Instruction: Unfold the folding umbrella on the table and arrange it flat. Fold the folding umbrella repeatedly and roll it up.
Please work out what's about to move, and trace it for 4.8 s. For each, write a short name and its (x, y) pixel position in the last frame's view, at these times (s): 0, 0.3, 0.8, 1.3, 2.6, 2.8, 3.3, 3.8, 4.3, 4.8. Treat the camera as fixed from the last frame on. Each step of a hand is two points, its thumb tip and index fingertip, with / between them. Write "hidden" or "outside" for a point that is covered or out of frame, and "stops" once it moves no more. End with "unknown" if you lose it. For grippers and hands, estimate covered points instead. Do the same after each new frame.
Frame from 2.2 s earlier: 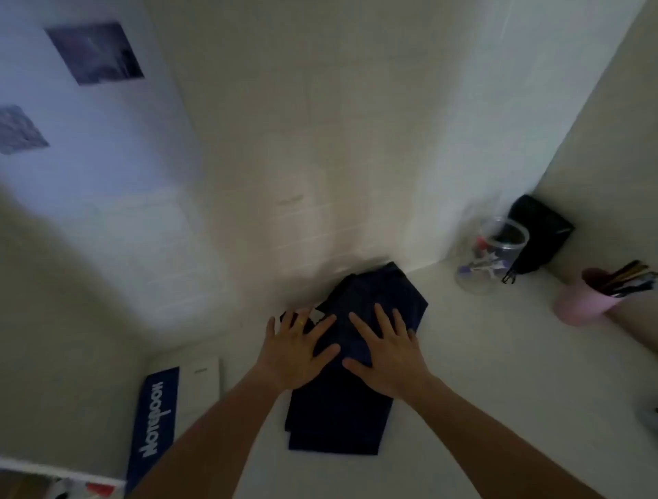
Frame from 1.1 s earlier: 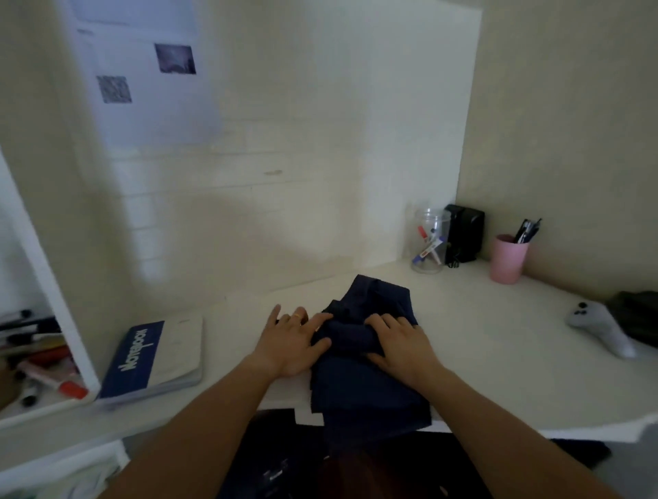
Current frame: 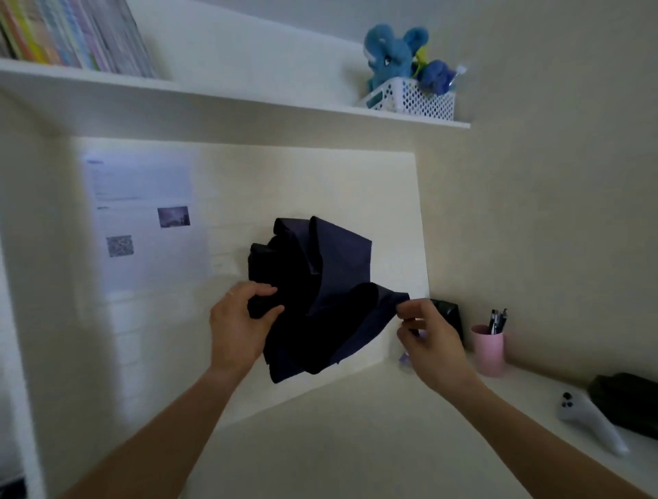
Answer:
navy blue folding umbrella: (317, 293) (335, 309) (337, 293) (330, 324) (312, 382) (289, 368) (304, 402) (309, 408) (317, 450) (314, 442)
left hand: (281, 309)/(273, 292) (282, 302)/(271, 289) (269, 291)/(254, 283) (261, 328)/(270, 327) (245, 368)/(249, 368) (244, 346)/(240, 342) (264, 413)/(263, 404) (335, 469)/(327, 428) outside (322, 492)/(322, 470)
right hand: (407, 330)/(401, 313) (426, 325)/(416, 302) (392, 342)/(399, 327) (389, 304)/(389, 319) (345, 336)/(340, 329) (324, 307)/(318, 302) (335, 423)/(326, 419) (343, 446)/(338, 440) outside (348, 465)/(330, 449)

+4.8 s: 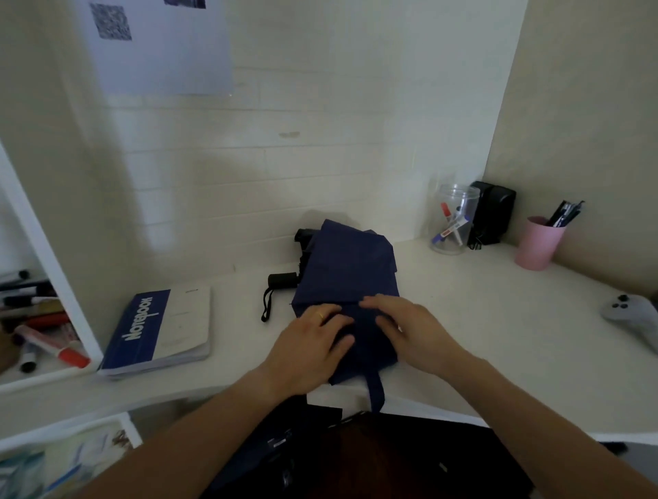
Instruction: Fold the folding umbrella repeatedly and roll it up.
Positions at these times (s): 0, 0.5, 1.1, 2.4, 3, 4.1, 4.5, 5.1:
navy blue folding umbrella: (347, 294) (352, 292) (351, 302) (356, 309) (356, 305) (359, 307) (355, 307) (354, 308)
left hand: (353, 337)/(351, 319) (350, 355)/(354, 315) (323, 380)/(328, 372) (335, 375)/(341, 337) (333, 277)/(332, 266) (333, 314)/(340, 328) (326, 322)/(316, 345) (324, 346)/(320, 362)
right hand: (380, 320)/(362, 303) (373, 348)/(373, 313) (382, 367)/(381, 366) (397, 283)/(405, 277) (398, 285)/(398, 274) (406, 311)/(399, 323) (391, 319)/(391, 329) (388, 350)/(387, 353)

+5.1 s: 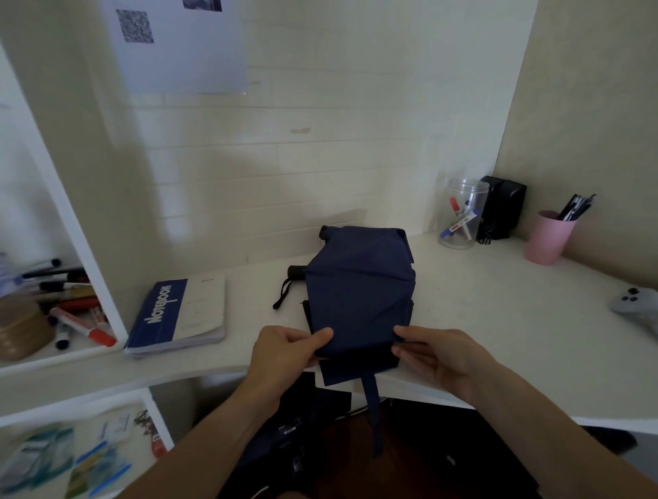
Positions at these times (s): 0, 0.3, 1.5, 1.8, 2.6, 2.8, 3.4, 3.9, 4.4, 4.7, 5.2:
left hand: (331, 330)/(328, 345) (333, 358)/(315, 344) (351, 340)/(355, 307) (342, 358)/(350, 317) (335, 353)/(350, 323) (335, 353)/(350, 323) (317, 286)/(310, 273) (354, 260)/(335, 275) (325, 245)/(325, 250) (318, 265)/(320, 270) (319, 289)/(321, 298)
right hand: (392, 334)/(391, 338) (395, 358)/(406, 346) (376, 337)/(371, 302) (381, 354)/(368, 315) (401, 250)/(407, 251) (388, 247)/(395, 251) (398, 240)/(396, 239) (408, 253)/(400, 257) (404, 276)/(406, 272) (400, 295)/(402, 288) (397, 298)/(394, 308)

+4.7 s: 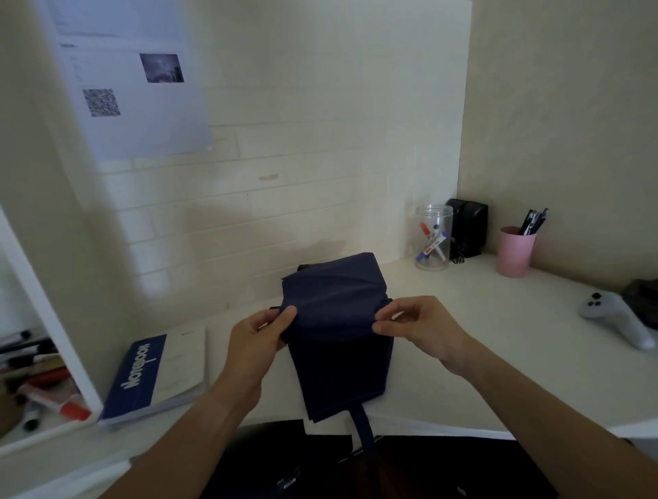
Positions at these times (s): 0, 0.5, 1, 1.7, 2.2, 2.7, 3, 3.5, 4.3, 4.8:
left hand: (293, 309)/(296, 312) (296, 332)/(300, 341) (301, 359)/(285, 347) (316, 389)/(313, 382) (337, 394)/(346, 359) (333, 405)/(340, 362) (334, 404)/(341, 362) (331, 404)/(338, 361) (292, 322)/(292, 312) (307, 327)/(305, 307)
right hand: (375, 329)/(377, 322) (372, 332)/(373, 342) (371, 358)/(375, 362) (354, 354)/(349, 342) (357, 376)/(349, 350) (368, 324)/(372, 314) (349, 284)/(356, 285) (366, 321)/(365, 324) (376, 325)/(372, 331) (372, 318)/(372, 330)

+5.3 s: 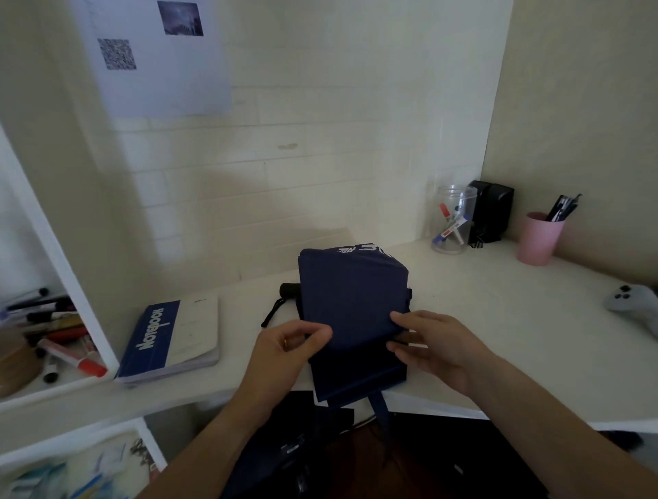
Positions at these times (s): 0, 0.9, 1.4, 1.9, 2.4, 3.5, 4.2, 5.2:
left hand: (327, 333)/(331, 330) (355, 371)/(367, 340) (349, 377)/(362, 343) (340, 370)/(347, 335) (341, 371)/(344, 337) (305, 297)/(303, 292) (306, 320)/(310, 333) (312, 323)/(320, 341)
right hand: (388, 318)/(390, 323) (397, 363)/(406, 344) (393, 377)/(377, 338) (374, 262)/(385, 274) (378, 257)/(370, 252) (380, 301)/(386, 283) (398, 309)/(402, 299) (381, 322)/(381, 338)

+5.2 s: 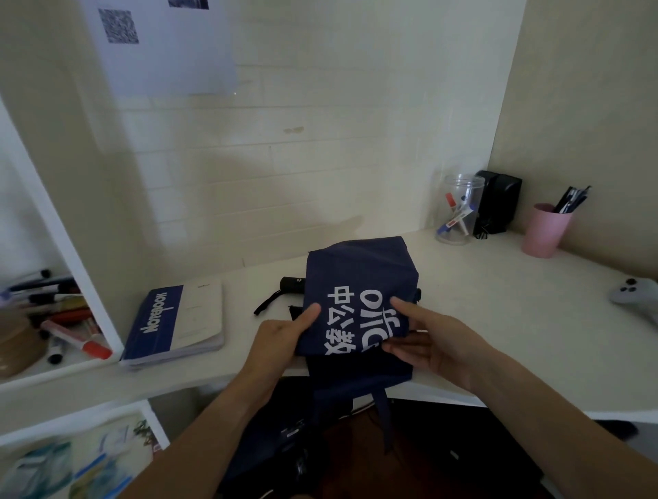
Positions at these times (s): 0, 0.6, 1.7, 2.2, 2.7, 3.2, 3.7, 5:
navy blue folding umbrella: (359, 311) (360, 312) (359, 306) (357, 307) (358, 305) (357, 308) (353, 298) (356, 298)
left hand: (319, 309)/(326, 328) (321, 327)/(320, 312) (324, 352)/(329, 330) (322, 359)/(321, 342) (340, 372)/(359, 341) (342, 370)/(362, 342) (345, 352)/(361, 328) (322, 329)/(308, 347)
right hand: (388, 309)/(387, 325) (394, 351)/(399, 346) (369, 380)/(366, 349) (372, 383)/(371, 368) (376, 346)/(371, 341) (374, 244)/(384, 248) (383, 251)/(391, 247) (397, 330)/(396, 325)

